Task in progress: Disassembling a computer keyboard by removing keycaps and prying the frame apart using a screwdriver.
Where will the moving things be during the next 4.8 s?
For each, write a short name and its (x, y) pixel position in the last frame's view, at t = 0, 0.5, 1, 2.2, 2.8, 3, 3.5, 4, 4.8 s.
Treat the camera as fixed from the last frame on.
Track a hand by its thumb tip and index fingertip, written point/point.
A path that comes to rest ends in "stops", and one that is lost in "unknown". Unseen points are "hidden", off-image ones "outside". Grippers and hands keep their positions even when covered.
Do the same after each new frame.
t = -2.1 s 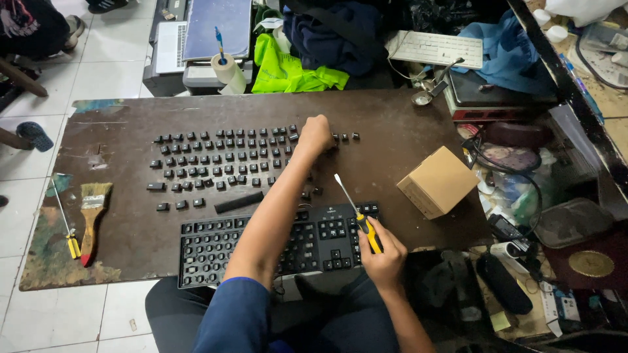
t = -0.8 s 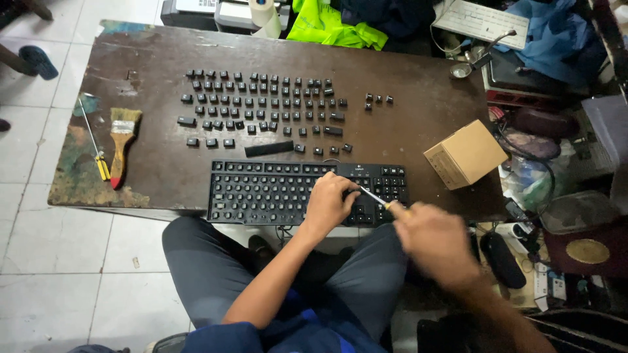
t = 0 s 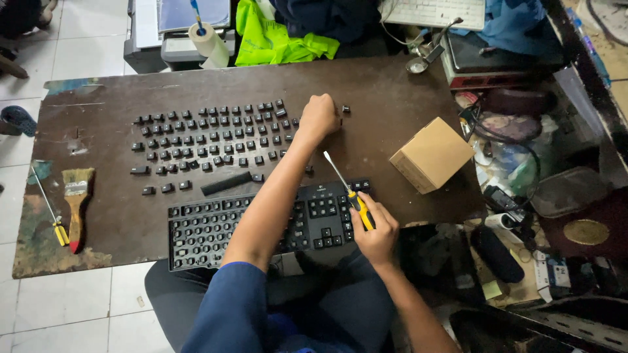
yellow and black flathead screwdriver: (352, 195) (352, 193) (372, 183) (360, 190) (356, 191) (357, 191) (366, 207) (369, 244) (353, 241)
left hand: (330, 119)/(329, 115) (330, 106)/(327, 109) (327, 175)/(324, 170) (346, 118)/(341, 113) (347, 119)/(334, 113) (348, 113)/(340, 110) (325, 247)/(320, 227) (331, 244)/(322, 229) (326, 240)/(322, 237)
right hand: (351, 210)/(360, 193) (351, 209)/(360, 192) (375, 199)/(378, 185) (359, 205)/(368, 189) (354, 206)/(364, 189) (354, 204)/(364, 189) (369, 220)/(378, 205) (384, 261)/(375, 238) (359, 256)/(364, 249)

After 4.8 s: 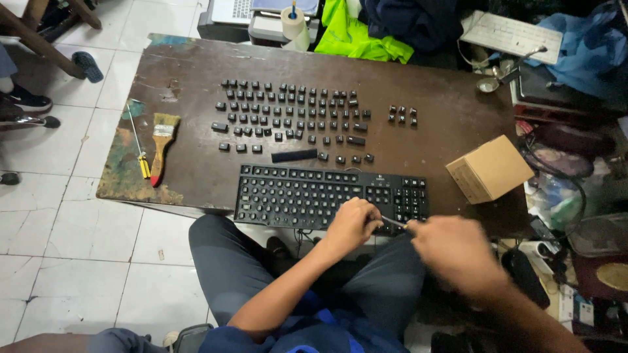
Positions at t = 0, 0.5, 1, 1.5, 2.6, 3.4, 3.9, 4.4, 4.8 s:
yellow and black flathead screwdriver: (410, 228) (430, 247) (439, 249) (417, 243) (418, 211) (439, 188) (439, 188) (437, 188) (429, 241)
black up-arrow keycap: (374, 220) (404, 158) (397, 144) stops
black left-arrow keycap: (368, 225) (368, 225) (368, 225) (363, 226) (370, 192) (387, 151) stops
left hand: (380, 225)/(377, 221) (399, 155)/(402, 159) (398, 145)/(392, 137) (367, 234)/(367, 221) (369, 201)/(371, 194) (391, 152)/(383, 140) (392, 148)/(382, 139) (390, 133)/(392, 135) (375, 235)/(376, 221)
right hand: (415, 243)/(419, 239) (439, 262)/(439, 245) (449, 265)/(448, 249) (430, 257)/(426, 239) (428, 221)/(426, 208) (440, 199)/(446, 191) (439, 200)/(444, 192) (437, 201)/(443, 192) (442, 253)/(439, 238)

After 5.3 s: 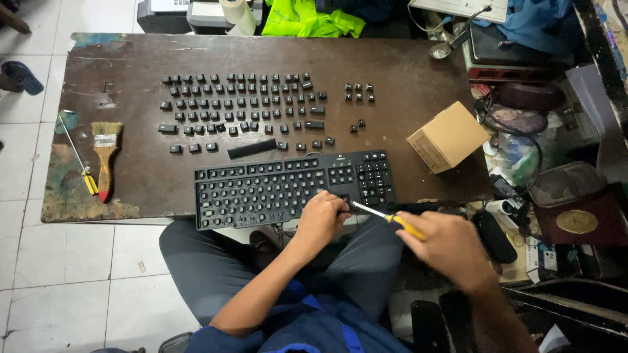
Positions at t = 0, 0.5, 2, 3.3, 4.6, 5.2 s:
yellow and black flathead screwdriver: (390, 218) (410, 164) (404, 142) (396, 143) stops
black down-arrow keycap: (345, 207) (364, 136) (373, 152) (363, 130) stops
left hand: (345, 217)/(345, 213) (364, 136)/(366, 131) (370, 151)/(362, 124) (365, 179)/(369, 173) (351, 135)/(355, 113) (349, 132)/(355, 113)
right hand: (403, 231)/(403, 219) (408, 174)/(416, 165) (375, 153)/(375, 145) (366, 133)/(362, 127) (373, 128)/(367, 121) (365, 134)/(365, 123)

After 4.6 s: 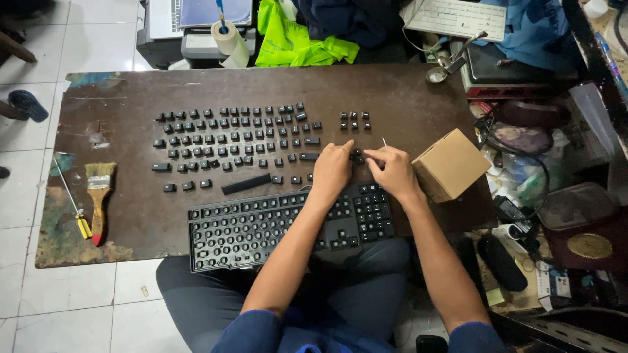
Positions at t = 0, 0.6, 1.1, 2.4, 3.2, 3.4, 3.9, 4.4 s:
yellow and black flathead screwdriver: (395, 173) (394, 172) (393, 172) (394, 172) (396, 173) (395, 173) (398, 174) (408, 197)
left hand: (347, 165)/(351, 143) (345, 163)/(350, 143) (347, 165)/(351, 145) (347, 165)/(350, 144) (348, 164)/(351, 143) (346, 164)/(350, 143) (351, 170)/(351, 146) (354, 251)/(351, 232)
right hand: (369, 159)/(362, 151) (362, 165)/(361, 153) (362, 162)/(358, 152) (370, 163)/(360, 153) (371, 167)/(362, 159) (370, 169)/(359, 160) (395, 176)/(388, 164) (417, 212)/(417, 197)

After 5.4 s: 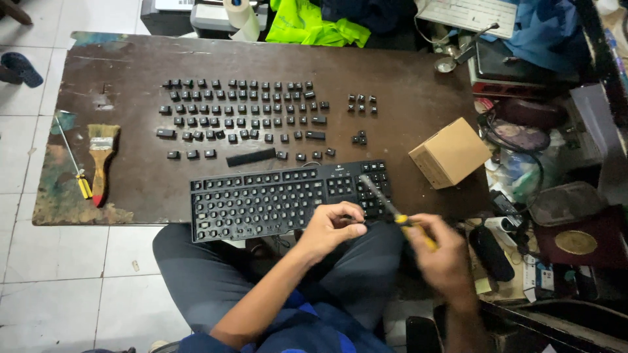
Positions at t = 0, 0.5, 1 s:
yellow and black flathead screwdriver: (401, 219) (346, 223) (330, 227)
black right-arrow keycap: (352, 222) (374, 208) (366, 212)
left hand: (364, 231)/(360, 223) (372, 209)/(369, 202) (364, 225)/(354, 181)
right hand: (413, 230)/(411, 221) (366, 216)/(368, 195) (369, 215)/(363, 205)

